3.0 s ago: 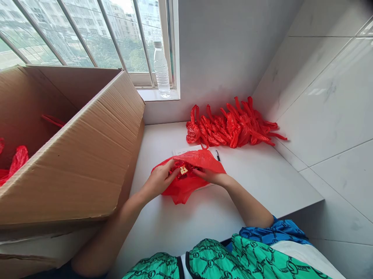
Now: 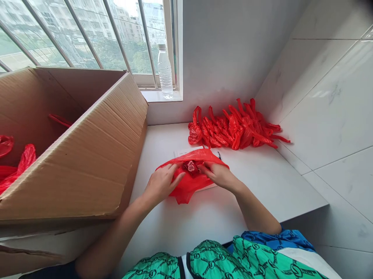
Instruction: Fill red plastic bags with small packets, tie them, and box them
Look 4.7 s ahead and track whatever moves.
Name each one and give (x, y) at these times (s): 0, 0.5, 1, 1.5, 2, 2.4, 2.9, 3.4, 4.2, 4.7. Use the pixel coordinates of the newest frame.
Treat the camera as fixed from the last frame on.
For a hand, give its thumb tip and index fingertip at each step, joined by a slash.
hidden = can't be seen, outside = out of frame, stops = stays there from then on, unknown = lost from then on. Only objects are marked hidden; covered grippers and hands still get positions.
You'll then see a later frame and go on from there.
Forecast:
red plastic bag with small packets: (191, 174) (190, 170) (187, 161) (190, 159) (185, 155) (184, 163) (191, 166) (187, 168) (184, 168) (187, 171)
left hand: (184, 174)/(182, 171) (160, 183)/(175, 177) (154, 159)/(160, 151) (175, 152)/(172, 132) (149, 131)/(155, 129) (168, 138)/(175, 129) (192, 154)/(186, 136) (186, 149)/(187, 152) (169, 138)/(169, 136) (173, 158)/(167, 148)
right hand: (200, 164)/(195, 167) (212, 165)/(219, 160) (217, 140)/(222, 145) (207, 139)/(208, 128) (229, 110)/(224, 130) (178, 153)/(176, 126) (193, 129)/(182, 129) (193, 135)/(187, 147) (210, 167)/(212, 169) (209, 175)/(208, 156)

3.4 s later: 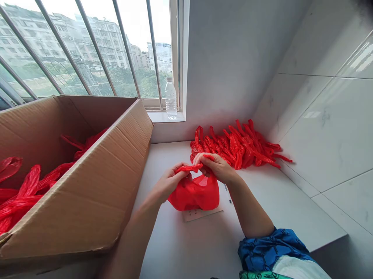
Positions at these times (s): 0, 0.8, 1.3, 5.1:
left hand: (193, 171)/(193, 174) (176, 159)/(175, 157) (178, 179)/(172, 169) unknown
right hand: (200, 158)/(194, 169) (217, 190)/(220, 193) (215, 198)/(213, 177) (198, 211)/(194, 204)

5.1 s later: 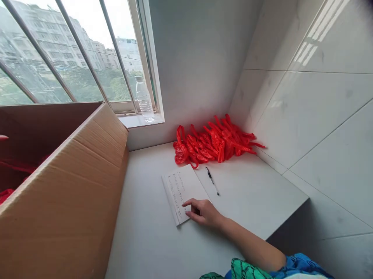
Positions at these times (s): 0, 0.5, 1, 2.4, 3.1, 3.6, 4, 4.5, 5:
red plastic bag with small packets: (218, 144) (218, 144) (203, 144) (177, 191) (182, 193) stops
right hand: (188, 215)/(183, 209) (219, 144)/(223, 142) (214, 141)/(210, 136) (192, 186)/(196, 187) (184, 191)/(182, 177) stops

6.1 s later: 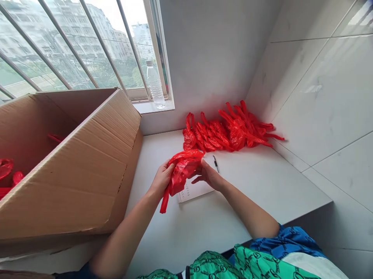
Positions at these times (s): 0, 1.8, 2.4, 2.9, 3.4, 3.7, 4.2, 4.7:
red plastic bag with small packets: (182, 169) (28, 168) hidden hidden hidden hidden hidden hidden
red plastic bag with small packets: (189, 139) (189, 139) (189, 139) (189, 139) (182, 141) (177, 165) (179, 166) (183, 175)
left hand: (180, 161)/(182, 162) (46, 145)/(46, 158) unknown
right hand: (201, 160)/(188, 166) (184, 186)/(183, 188) (184, 180)/(181, 181) (183, 156)/(181, 155) (184, 140)/(183, 139) (191, 160)/(192, 162) (191, 172)/(191, 168) (199, 165)/(196, 162)

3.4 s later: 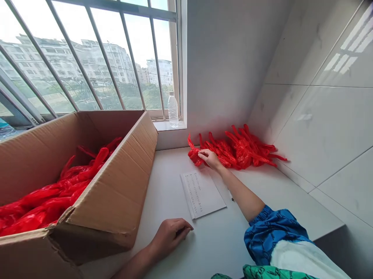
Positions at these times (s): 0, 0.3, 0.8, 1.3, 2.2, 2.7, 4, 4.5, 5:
red plastic bag with small packets: (196, 156) (194, 177) (193, 180) (197, 188) (195, 190) (196, 188) (204, 184) (203, 187) (209, 185)
left hand: (188, 228)/(191, 233) (186, 221)/(190, 224) (184, 182)/(182, 176) (182, 187)/(185, 184) (183, 184)/(185, 181) (186, 182)/(188, 181) (187, 175)/(190, 178) (186, 188)/(185, 198) (201, 199)/(208, 198)
right hand: (198, 155)/(197, 154) (207, 173)/(207, 175) (204, 186)/(203, 183) (212, 179)/(209, 177) (203, 183)/(203, 183) (211, 178)/(209, 179) (222, 169)/(221, 171) (216, 184)/(211, 187) (210, 202)/(204, 181)

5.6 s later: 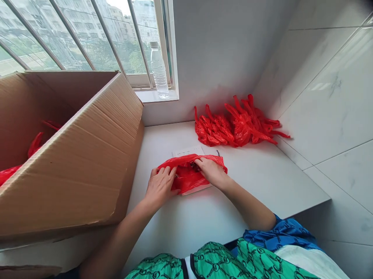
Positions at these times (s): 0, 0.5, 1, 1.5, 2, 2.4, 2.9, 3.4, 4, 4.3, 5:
left hand: (180, 187)/(178, 172) (185, 189)/(178, 193) (180, 176)/(180, 180) (172, 179)/(171, 182) (170, 181)/(176, 177) (170, 179)/(175, 177) (182, 179)/(180, 175) (180, 178)/(181, 169) (167, 188)/(161, 172) (162, 198)/(162, 195) (157, 138)/(150, 119)
right hand: (204, 168)/(195, 169) (202, 154)/(203, 163) (190, 168)/(191, 169) (200, 167)/(195, 167) (184, 181)/(184, 178) (185, 188)/(184, 180) (183, 173)/(182, 174) (188, 177)/(183, 171) (220, 165)/(218, 163) (226, 176)/(231, 179) (215, 129)/(210, 115)

